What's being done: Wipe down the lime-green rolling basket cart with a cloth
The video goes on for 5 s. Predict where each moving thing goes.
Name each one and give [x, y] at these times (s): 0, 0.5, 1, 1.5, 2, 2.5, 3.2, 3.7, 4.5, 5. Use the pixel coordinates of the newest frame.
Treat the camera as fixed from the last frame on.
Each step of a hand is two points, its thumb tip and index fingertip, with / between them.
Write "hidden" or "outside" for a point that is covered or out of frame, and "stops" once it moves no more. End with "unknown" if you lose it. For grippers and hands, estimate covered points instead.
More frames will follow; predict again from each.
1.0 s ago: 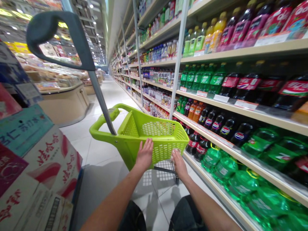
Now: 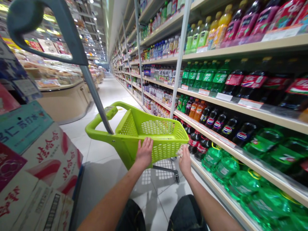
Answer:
lime-green rolling basket cart: [147, 137] [145, 138] [144, 137] [144, 138] [144, 140] [142, 140] [139, 141] [137, 141] [139, 142] [141, 140]
small whitish patterned cloth: [180, 153] [170, 146] [158, 144] [151, 149] [141, 156] [116, 152] [94, 124] [92, 127] [82, 92] [118, 138]
left hand: [148, 152]/[152, 140] [148, 154]/[152, 147] [136, 152]/[143, 141] [131, 158]/[138, 147] [116, 165]/[124, 152] [97, 165]/[103, 150] [91, 144]/[98, 129] [91, 146]/[98, 130] [90, 147]/[98, 130] [104, 145]/[108, 130]
right hand: [182, 155]/[181, 144] [171, 151]/[170, 142] [160, 151]/[157, 143] [152, 153]/[147, 146] [142, 157]/[136, 151] [115, 158]/[109, 152] [94, 130]/[90, 125] [97, 130]/[91, 128] [88, 107]/[78, 101] [122, 140]/[117, 134]

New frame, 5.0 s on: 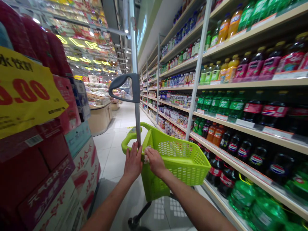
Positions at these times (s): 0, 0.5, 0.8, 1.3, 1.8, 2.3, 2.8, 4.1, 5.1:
small whitish patterned cloth: [147, 156] [162, 161] [182, 165] [201, 166] [199, 166] [204, 167] [195, 166] [198, 165] [147, 157]
left hand: [137, 160]/[141, 147] [150, 163]/[154, 154] [157, 165]/[160, 156] [160, 168]/[164, 157] [161, 170]/[163, 158] [162, 171]/[163, 158] [162, 171]/[164, 159] [162, 171]/[164, 159] [133, 162]/[136, 151]
right hand: [150, 158]/[146, 152] [166, 161]/[162, 157] [184, 165]/[180, 161] [203, 168]/[197, 161] [200, 170]/[194, 160] [206, 169]/[199, 160] [196, 169]/[191, 161] [199, 167]/[195, 164] [150, 161]/[145, 155]

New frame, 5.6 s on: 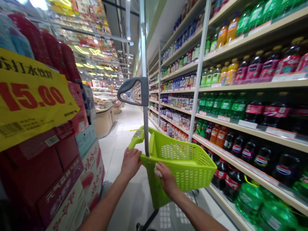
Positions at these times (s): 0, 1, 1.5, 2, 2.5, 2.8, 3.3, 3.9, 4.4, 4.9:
lime-green rolling basket cart: [173, 164] [175, 169] [174, 174] [178, 180] [185, 188] [179, 185] [177, 187] [183, 191] [184, 189] [190, 188]
small whitish patterned cloth: [158, 171] [165, 125] [177, 160] [194, 175] [176, 157] [191, 167] [193, 167] [178, 159] [185, 160] [172, 157]
left hand: [140, 159]/[142, 153] [158, 166]/[159, 162] [171, 169]/[170, 157] [190, 181]/[187, 166] [181, 161]/[185, 157] [190, 170]/[193, 163] [196, 170]/[196, 167] [178, 165]/[180, 161] [184, 163]/[184, 165] [172, 160]/[174, 160]
right hand: [160, 175]/[155, 168] [166, 131]/[160, 123] [179, 161]/[174, 154] [196, 169]/[190, 170] [199, 158]/[192, 152] [202, 157]/[199, 146] [207, 161]/[204, 149] [212, 166]/[210, 151] [213, 171]/[212, 154] [213, 178]/[212, 159]

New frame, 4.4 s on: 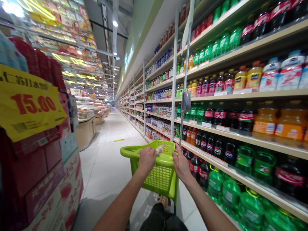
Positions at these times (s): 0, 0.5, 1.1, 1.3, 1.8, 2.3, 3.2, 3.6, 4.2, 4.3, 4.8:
lime-green rolling basket cart: [154, 166] [158, 164] [159, 164] [162, 165] [177, 169] [177, 169] [167, 166] [165, 168] [163, 167] stops
small whitish patterned cloth: [158, 151] [149, 149] [150, 150] [159, 151] [162, 153] [176, 155] [173, 154] [169, 148] [157, 157] [165, 158] [182, 158]
left hand: [157, 152]/[158, 155] [149, 151]/[150, 153] [147, 151]/[149, 152] [157, 155]/[158, 157] [162, 155]/[164, 157] [179, 152]/[176, 148] [156, 152]/[157, 150] [163, 151]/[161, 145] [151, 149]/[151, 151] [151, 151]/[148, 157] [154, 161]/[149, 157]
right hand: [173, 152]/[175, 143] [173, 157]/[174, 146] [175, 150]/[175, 144] [181, 153]/[179, 148] [192, 159]/[188, 153] [181, 144]/[180, 145] [172, 159]/[170, 153] [172, 142]/[170, 139] [160, 161]/[155, 155] [170, 160]/[164, 155] [182, 161]/[176, 154]

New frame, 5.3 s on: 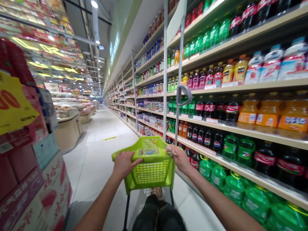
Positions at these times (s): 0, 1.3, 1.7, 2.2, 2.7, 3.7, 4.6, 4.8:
small whitish patterned cloth: [170, 151] [156, 152] [156, 153] [153, 152] [142, 152] [154, 148] [148, 150] [156, 149]
left hand: [141, 159]/[136, 155] [157, 155]/[155, 147] [155, 153]/[154, 146] [153, 151]/[154, 146] [139, 154]/[141, 148] [155, 151]/[157, 147] [151, 154]/[153, 148] [161, 155]/[164, 148]
right hand: [170, 153]/[164, 148] [169, 153]/[167, 142] [170, 155]/[167, 146] [169, 156]/[166, 148] [168, 156]/[165, 149] [170, 154]/[169, 144] [167, 156]/[164, 149] [168, 156]/[166, 147]

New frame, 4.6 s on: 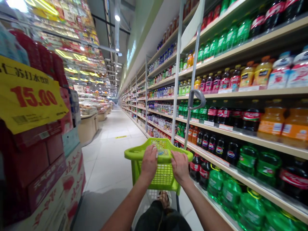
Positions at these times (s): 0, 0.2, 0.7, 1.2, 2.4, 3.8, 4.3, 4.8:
small whitish patterned cloth: [155, 150] [162, 151] [157, 147] [169, 152] [153, 153] [160, 157] [157, 155] [155, 153]
left hand: [157, 154]/[159, 149] [167, 157]/[170, 151] [157, 151]/[160, 146] [166, 155]/[168, 148] [152, 165]/[149, 149] [155, 160]/[152, 150] [154, 160]/[153, 150] [148, 159]/[145, 152]
right hand: [173, 159]/[170, 151] [174, 159]/[172, 150] [174, 159]/[171, 151] [176, 159]/[174, 150] [154, 157]/[151, 151] [165, 165]/[159, 157] [160, 160]/[157, 153] [159, 160]/[155, 155]

